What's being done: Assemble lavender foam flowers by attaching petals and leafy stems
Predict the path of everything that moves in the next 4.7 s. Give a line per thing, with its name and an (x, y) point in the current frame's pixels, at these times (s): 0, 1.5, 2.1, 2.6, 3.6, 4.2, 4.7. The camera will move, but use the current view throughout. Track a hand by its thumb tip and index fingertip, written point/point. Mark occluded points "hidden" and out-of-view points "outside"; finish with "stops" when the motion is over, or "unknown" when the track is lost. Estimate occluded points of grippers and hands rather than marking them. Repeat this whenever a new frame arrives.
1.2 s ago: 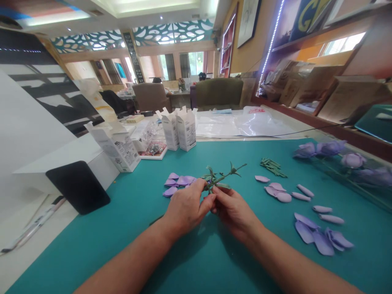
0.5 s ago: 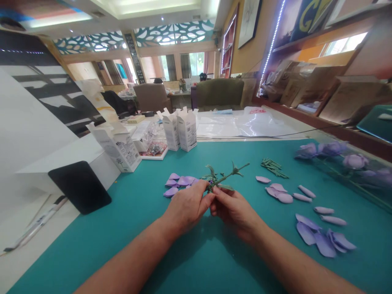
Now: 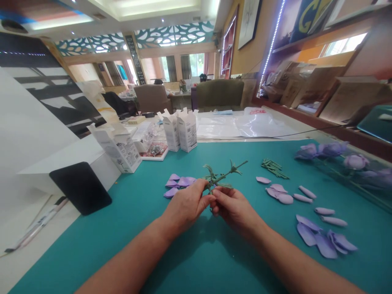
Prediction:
green leafy flower stem: (216, 180) (216, 184) (211, 176) (214, 178) (211, 176) (201, 170) (203, 171)
left hand: (213, 194)/(208, 191) (211, 193)/(207, 200) (204, 187)/(203, 190) (206, 189)/(203, 195) (204, 186)/(198, 195) (198, 181)/(197, 181) (196, 182)/(198, 183)
right hand: (212, 191)/(211, 198) (213, 191)/(210, 197) (223, 179)/(217, 189) (227, 176)/(220, 191) (222, 179)/(221, 186) (224, 188)/(219, 186) (232, 192)/(228, 194)

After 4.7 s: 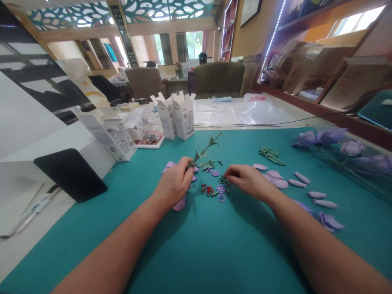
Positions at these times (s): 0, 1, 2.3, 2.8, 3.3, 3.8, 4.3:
green leafy flower stem: (199, 157) (202, 157) (211, 164) (211, 163) stops
left hand: (192, 168)/(194, 169) (194, 170)/(195, 170) (203, 175)/(204, 177) (204, 174)/(203, 182) (205, 174)/(203, 182) (204, 174)/(203, 183) (205, 175)/(205, 182)
right hand: (229, 178)/(224, 180) (234, 180)/(227, 181) (211, 178)/(214, 177) (213, 177)/(215, 176) (212, 175)/(215, 177) stops

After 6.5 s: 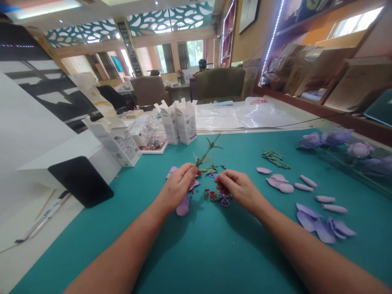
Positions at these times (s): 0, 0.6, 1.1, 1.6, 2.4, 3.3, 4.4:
green leafy flower stem: (202, 159) (196, 158) (197, 159) (197, 159) (201, 161) (207, 166) (213, 169)
left hand: (198, 167)/(195, 179) (192, 165)/(193, 174) (193, 166)/(195, 174) (194, 166)/(194, 176) (197, 169)/(197, 178) (203, 176)/(197, 187) (208, 182)/(203, 189)
right hand: (216, 174)/(216, 184) (211, 194)/(199, 189) (219, 192)/(208, 188) (223, 191)/(211, 185) (218, 193)/(207, 190) (215, 181)/(216, 180) (214, 181)/(216, 182)

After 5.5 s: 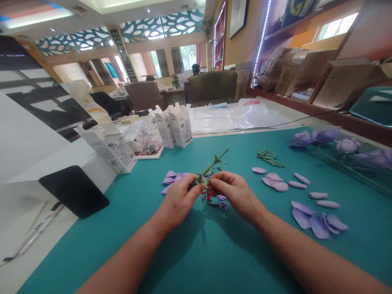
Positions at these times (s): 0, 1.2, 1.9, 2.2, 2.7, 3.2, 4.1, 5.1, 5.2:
green leafy flower stem: (206, 171) (198, 169) (202, 171) (204, 171) stops
small green connector piece: hidden hidden (216, 177) (213, 179) (209, 180) (208, 182) stops
left hand: (204, 185)/(200, 192) (197, 181)/(192, 187) (201, 183)/(196, 189) (200, 184)/(198, 188) (201, 185)/(197, 192) stops
right hand: (209, 180)/(209, 184) (228, 181)/(221, 179) (216, 179)/(221, 181) (211, 186)/(219, 184) (211, 186)/(211, 178) (210, 187)/(210, 179) (207, 187)/(209, 183) (208, 188)/(209, 185) (208, 188)/(209, 186)

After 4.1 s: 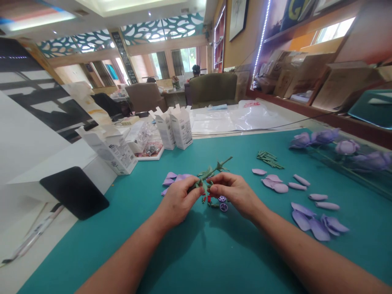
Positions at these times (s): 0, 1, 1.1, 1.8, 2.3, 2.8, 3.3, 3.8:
green leafy flower stem: (208, 175) (206, 173) (206, 174) (208, 170) (216, 181) (200, 168) (201, 171) (202, 172)
left hand: (202, 187)/(198, 197) (202, 187)/(199, 196) (202, 186)/(199, 196) (201, 182)/(196, 195) (210, 192)/(210, 201) (197, 179)/(198, 183) (199, 181)/(197, 184) (200, 182)/(199, 184)
right hand: (208, 189)/(209, 184) (209, 189)/(210, 187) (208, 190)/(209, 187) (212, 178)/(209, 183) (219, 175)/(218, 179) (218, 171)/(216, 177) (237, 166)/(233, 167) (301, 180)/(293, 176)

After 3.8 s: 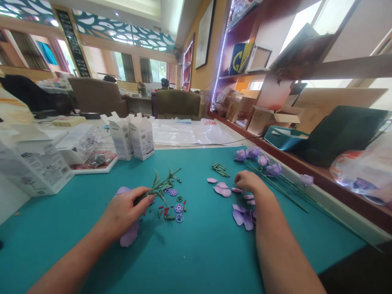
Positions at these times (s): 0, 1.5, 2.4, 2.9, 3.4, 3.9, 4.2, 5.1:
green leafy flower stem: (159, 185) (145, 179) (146, 181) (146, 181) (144, 180) (144, 180) (143, 179) (142, 184)
lavender flower bud: (236, 189) (162, 189) (162, 190) (161, 190) (161, 190) (161, 191) (160, 192) (157, 193)
left hand: (156, 195)/(155, 199) (146, 195)/(146, 197) (147, 197)/(147, 198) (147, 196)/(146, 199) (147, 195)/(145, 199) (148, 196)/(143, 200) (148, 195)/(143, 200) (146, 199)/(138, 206)
right hand: (240, 186)/(235, 184) (159, 190)/(160, 192) (158, 193)/(159, 192) (159, 194)/(159, 192) (158, 193)/(159, 193) (158, 194)/(159, 194) (156, 195)/(157, 195) (153, 196)/(154, 194)

